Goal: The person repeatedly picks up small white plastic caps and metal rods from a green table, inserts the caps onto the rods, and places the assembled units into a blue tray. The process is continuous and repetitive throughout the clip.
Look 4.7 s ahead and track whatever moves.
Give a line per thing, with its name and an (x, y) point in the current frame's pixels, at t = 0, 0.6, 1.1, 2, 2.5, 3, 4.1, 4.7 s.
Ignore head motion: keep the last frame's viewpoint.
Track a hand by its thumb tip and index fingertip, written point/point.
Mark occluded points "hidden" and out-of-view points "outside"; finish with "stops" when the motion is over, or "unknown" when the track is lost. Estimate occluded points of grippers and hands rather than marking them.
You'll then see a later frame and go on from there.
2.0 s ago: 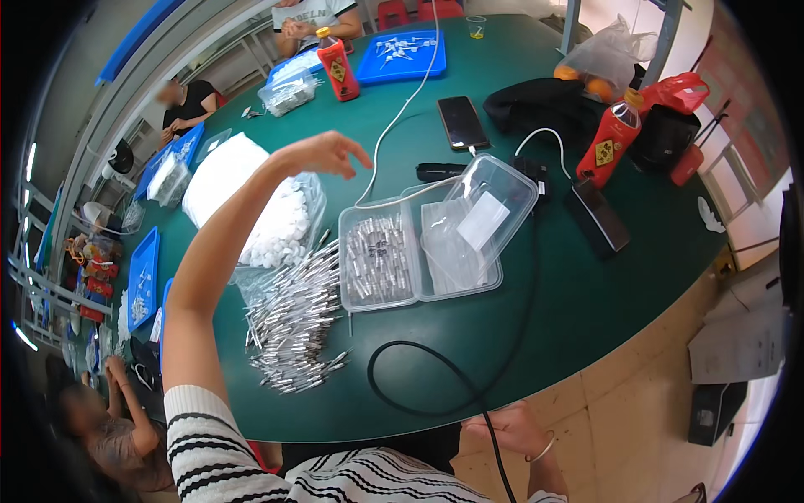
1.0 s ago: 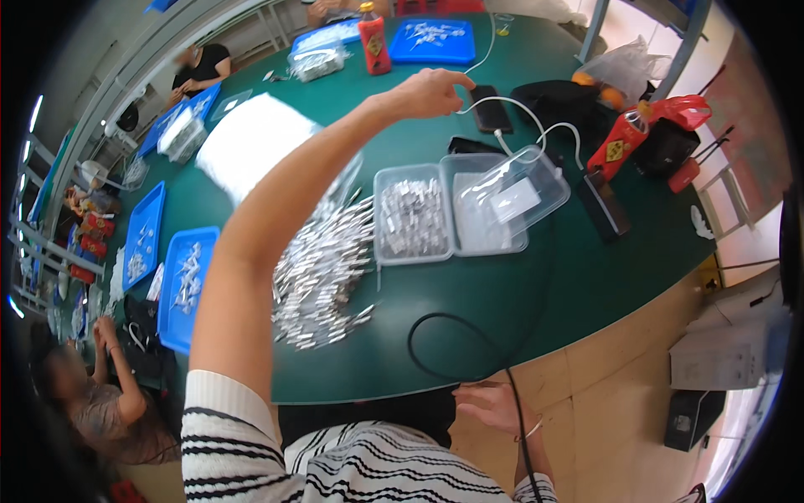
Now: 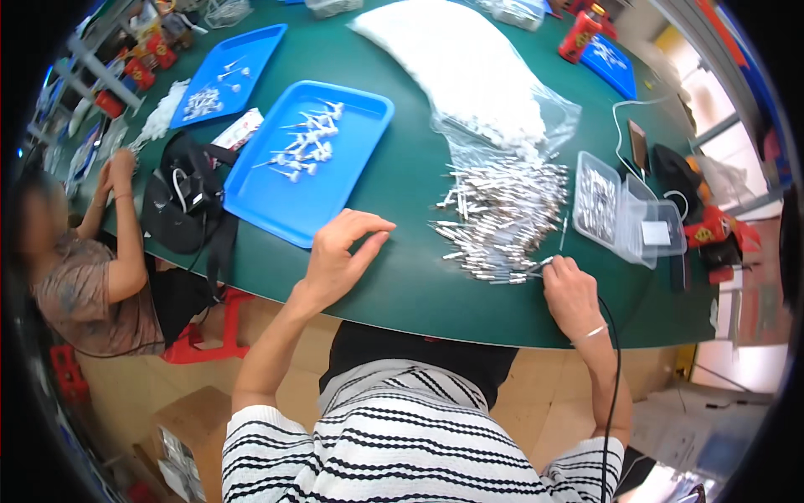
thin metal rod: (543, 263) (569, 187) (554, 198) (522, 194) (523, 196) (520, 200) stops
small white plastic cap: hidden (489, 132) (484, 183) (483, 195) (483, 196) (483, 198) stops
left hand: (378, 233)/(384, 226) (491, 136)/(487, 130) (487, 186)/(484, 171) (474, 190)/(479, 187) (476, 190)/(483, 185) (475, 189)/(483, 186) (473, 192)/(482, 192) (474, 194)/(483, 193)
right hand: (554, 280)/(553, 277) (555, 198)/(560, 196) (537, 201)/(537, 196) (513, 197)/(508, 190) (511, 200)/(508, 195) (505, 203)/(506, 197) stops

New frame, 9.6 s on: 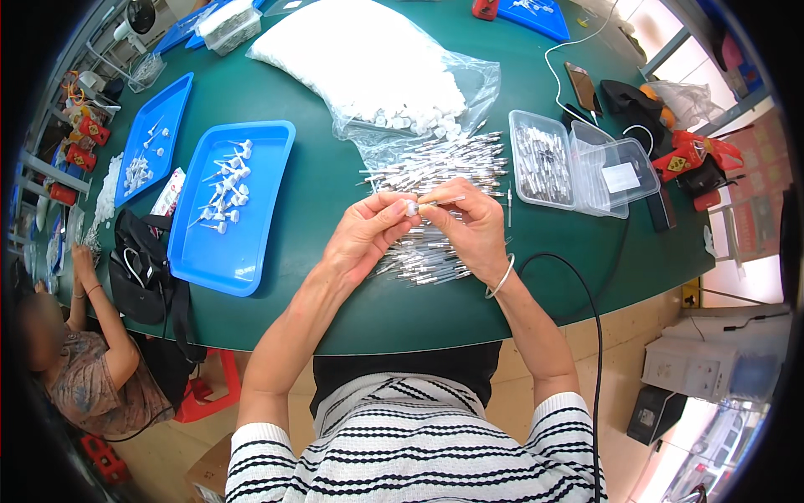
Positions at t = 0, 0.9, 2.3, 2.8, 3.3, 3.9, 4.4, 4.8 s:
thin metal rod: (441, 201) (436, 206) (436, 222) (436, 217) (434, 212) (435, 217) stops
left hand: (401, 203)/(410, 199) (411, 217)/(413, 199) (414, 230)/(419, 208) (414, 224)/(420, 205) (408, 215)/(400, 208) (408, 217)/(406, 216) (396, 204)/(399, 201) (405, 215)/(398, 212)
right hand: (424, 211)/(424, 203) (430, 213)/(440, 214) (430, 226)/(421, 222) (429, 220)/(423, 216) stops

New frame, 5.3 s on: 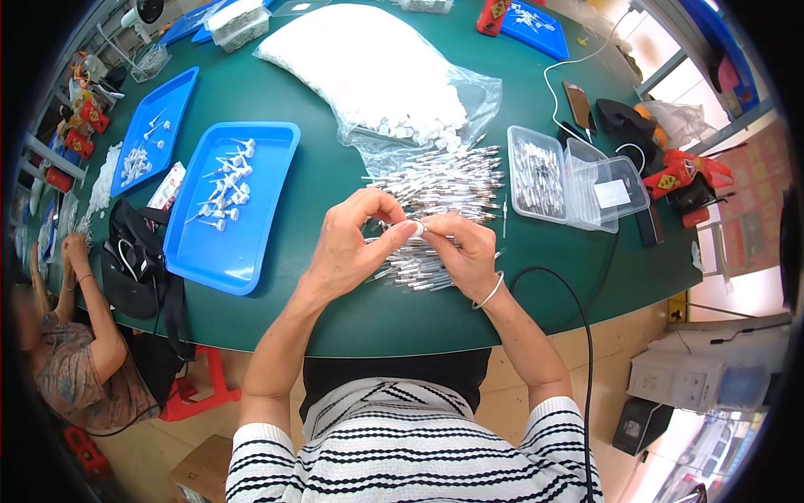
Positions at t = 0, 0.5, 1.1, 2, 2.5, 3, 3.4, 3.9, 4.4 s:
thin metal rod: (432, 231) (432, 239) (436, 229) (437, 225) (437, 227) (433, 230) (421, 232) (394, 238) (209, 209)
small white plastic cap: (416, 229) (414, 240) (420, 227) (425, 223) (426, 224) (419, 228) (425, 223) (402, 226) (214, 214)
left hand: (405, 225)/(397, 221) (403, 228)/(405, 235) (407, 222)/(400, 225) (414, 223)/(413, 222) (405, 221)/(410, 218) (411, 220)/(410, 224) (410, 216)/(414, 221) (384, 223)/(387, 227) (228, 206)/(218, 189)
right hand: (423, 235)/(425, 225) (423, 241)/(424, 233) (429, 232)/(436, 225) (428, 232)/(434, 223) (428, 232)/(432, 223) (423, 237)/(427, 227) (426, 230)/(428, 222) (424, 230)/(425, 213) (505, 231)/(516, 232)

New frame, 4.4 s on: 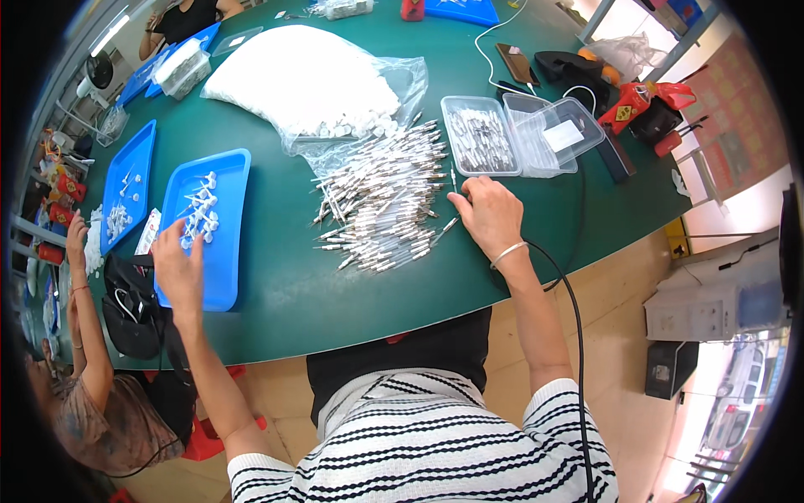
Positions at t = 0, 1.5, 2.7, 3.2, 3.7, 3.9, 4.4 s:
thin metal rod: (454, 179) (392, 199) (391, 187) stops
small white plastic cap: hidden (361, 201) (358, 200) (353, 196) stops
left hand: (200, 234)/(188, 221) (350, 201)/(354, 193) (343, 198)/(350, 187) (341, 199)/(345, 184) (339, 198)/(344, 184) (334, 192)/(344, 183) (336, 193)/(351, 181)
right hand: (459, 197)/(471, 196) (390, 202)/(381, 189) (374, 194)/(369, 181) (377, 191)/(373, 178) (375, 194)/(372, 181) stops

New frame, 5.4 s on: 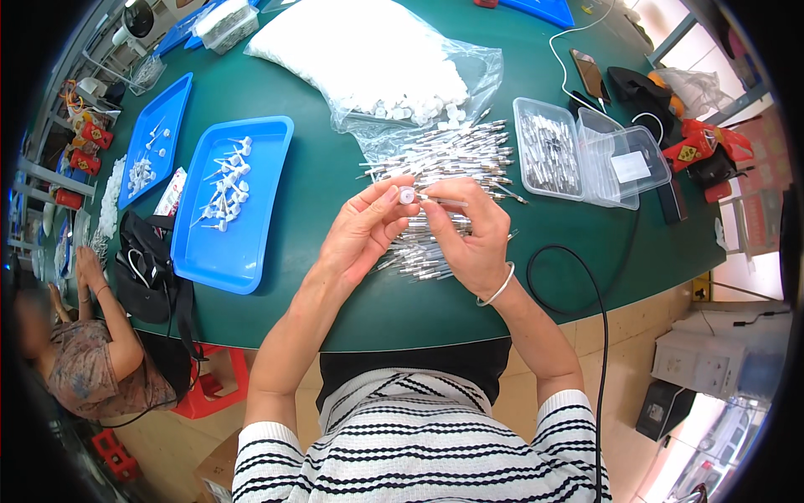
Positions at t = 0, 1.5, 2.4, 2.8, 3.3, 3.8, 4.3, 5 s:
left hand: (390, 189)/(407, 179) (394, 192)/(411, 184) (393, 191)/(415, 186) stops

